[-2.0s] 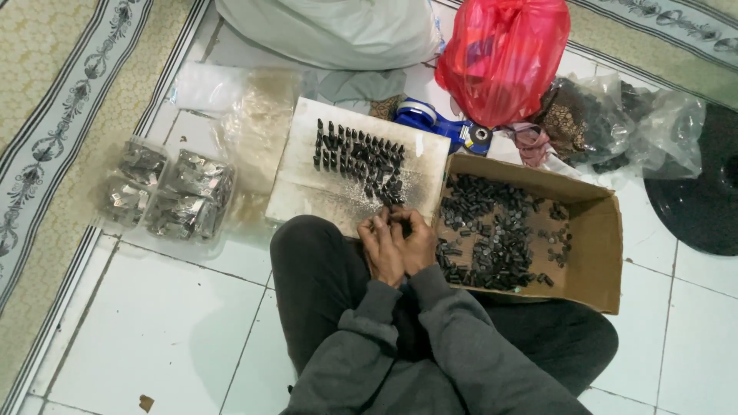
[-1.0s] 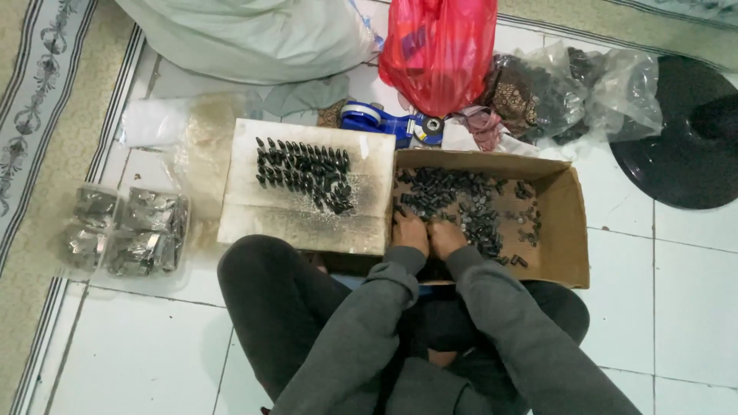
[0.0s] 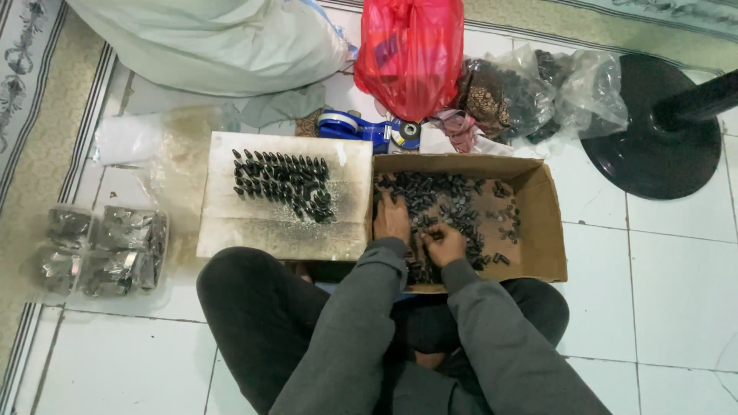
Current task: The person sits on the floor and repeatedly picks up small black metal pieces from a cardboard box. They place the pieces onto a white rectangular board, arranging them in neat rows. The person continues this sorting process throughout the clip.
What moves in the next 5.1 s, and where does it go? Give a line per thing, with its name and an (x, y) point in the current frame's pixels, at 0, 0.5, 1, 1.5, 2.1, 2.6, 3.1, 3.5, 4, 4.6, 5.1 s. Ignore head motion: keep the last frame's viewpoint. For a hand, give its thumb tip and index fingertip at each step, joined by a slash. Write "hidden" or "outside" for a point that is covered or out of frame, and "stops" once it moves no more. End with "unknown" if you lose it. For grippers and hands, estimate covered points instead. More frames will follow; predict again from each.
small black metal piece: (424, 235) (429, 236) (429, 226) (379, 251) (376, 260) (373, 254) (332, 239) (309, 231) hidden hidden hidden
left hand: (401, 211)/(397, 200) (400, 215)/(399, 212) (404, 231)/(401, 227) (375, 257)/(367, 250) (374, 263)/(368, 257) (368, 258)/(364, 253) (328, 255)/(325, 243) (309, 248)/(301, 244) (327, 260)/(319, 253) (409, 227)/(395, 209) (400, 210)/(396, 203)
right hand: (425, 235)/(429, 232) (429, 238)/(430, 234) (430, 228)/(435, 225) (387, 250)/(390, 245) (387, 261)/(380, 259) (378, 257)/(377, 246) (339, 245)/(339, 240) (316, 244)/(310, 239) (348, 254)/(349, 249) (414, 224)/(409, 215) (413, 224)/(413, 221)

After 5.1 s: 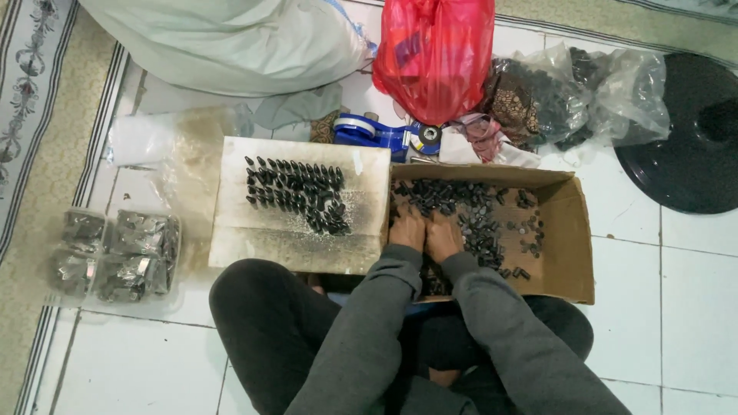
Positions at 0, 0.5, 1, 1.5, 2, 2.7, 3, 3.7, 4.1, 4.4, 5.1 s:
small black metal piece: hidden (446, 232) (423, 248) (394, 269) (395, 272) (416, 277) (419, 276) (426, 269) (449, 251) (442, 259) (423, 268)
left hand: (411, 215)/(408, 207) (421, 230)/(413, 220) (399, 259)/(399, 251) (383, 272)/(380, 265) (385, 278)/(384, 271) (408, 280)/(412, 275) (413, 281)/(419, 278) (420, 272)/(425, 270) (417, 263)/(419, 253) (412, 258)/(416, 248) (413, 268)/(417, 261)
right hand: (425, 230)/(425, 226) (445, 231)/(449, 227) (429, 252)/(429, 246) (402, 271)/(405, 264) (404, 275)/(407, 270) (419, 283)/(422, 276) (422, 284)/(422, 278) (429, 274)/(430, 267) (450, 258)/(456, 248) (440, 263)/(446, 254) (427, 276)/(430, 270)

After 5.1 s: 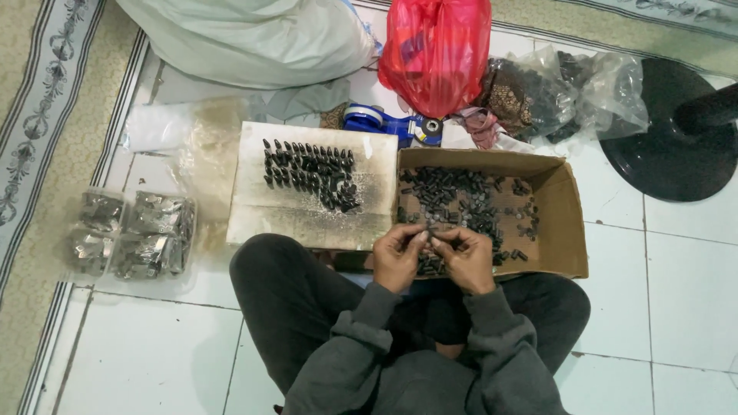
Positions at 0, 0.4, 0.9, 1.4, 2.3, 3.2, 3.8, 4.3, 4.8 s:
small black metal piece: (429, 233) (428, 225) (424, 226) (395, 230) (304, 199) hidden hidden hidden hidden
left hand: (420, 232)/(423, 227) (414, 226)/(417, 220) (412, 228)/(416, 223) (389, 235)/(387, 228) (277, 209)/(280, 205) (421, 237)/(420, 232) (419, 200)/(409, 185) (411, 169)/(418, 178) (421, 215)/(413, 209)
right hand: (432, 241)/(436, 235) (435, 228)/(435, 220) (430, 230)/(431, 224) (401, 233)/(403, 227) (302, 212)/(309, 178) (440, 221)/(443, 214) (430, 220)/(430, 212) (433, 228)/(436, 223) (432, 215)/(437, 209)

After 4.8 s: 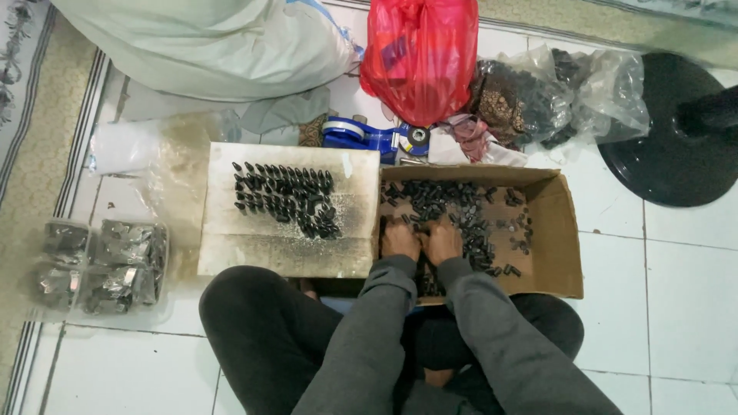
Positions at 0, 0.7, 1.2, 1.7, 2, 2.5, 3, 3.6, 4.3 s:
small black metal piece: hidden hidden (437, 238) (402, 277) (401, 285) (396, 288) (397, 294) (379, 278) (272, 239)
left hand: (412, 233)/(402, 227) (413, 228)/(401, 222) (413, 252)/(408, 244) (378, 275)/(377, 258) (384, 277)/(379, 270) (388, 293)/(383, 281) (395, 298)/(389, 285) (376, 286)/(369, 274) (249, 266)/(264, 245)
right hand: (422, 235)/(427, 229) (427, 247)/(425, 242) (441, 245)/(447, 235) (401, 281)/(406, 273) (404, 290)/(410, 281) (403, 296)/(405, 289) (404, 303)/(403, 295) (384, 283)/(385, 274) (289, 250)/(289, 234)

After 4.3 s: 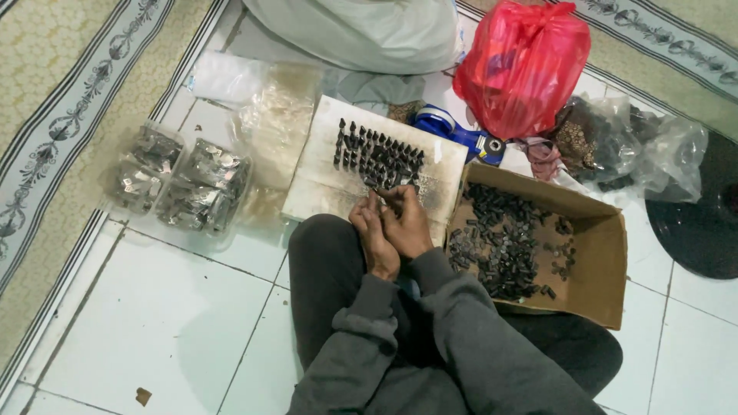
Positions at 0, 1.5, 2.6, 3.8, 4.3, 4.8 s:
small black metal piece: hidden hidden (511, 229) (480, 247) (473, 239) (414, 213)
left hand: (365, 208)/(364, 197) (482, 225)/(474, 204) (495, 221)/(488, 219) (478, 251)/(470, 239) (474, 241)/(466, 233) (412, 229)/(396, 208)
right hand: (385, 208)/(391, 193) (479, 233)/(477, 234) (515, 237)/(516, 234) (484, 250)/(486, 246) (475, 242)/(474, 238) (424, 217)/(425, 211)

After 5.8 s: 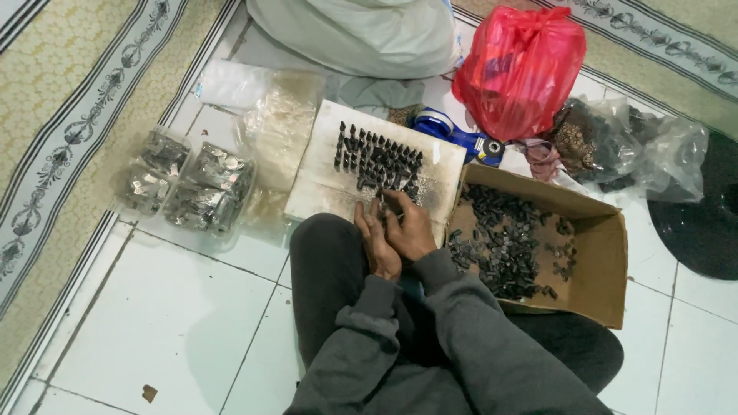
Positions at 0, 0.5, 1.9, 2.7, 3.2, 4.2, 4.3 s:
small black metal piece: hidden hidden hidden (501, 234) (477, 239) stops
left hand: (369, 214)/(357, 200) (450, 236)/(447, 229) (468, 203)/(456, 201) (497, 236)/(481, 228) (472, 236)/(461, 240) (470, 234)/(463, 228) (473, 237)/(466, 229)
right hand: (389, 211)/(384, 189) (496, 239)/(500, 233) (485, 235)/(488, 226) (504, 239)/(507, 233) (483, 245)/(480, 237) stops

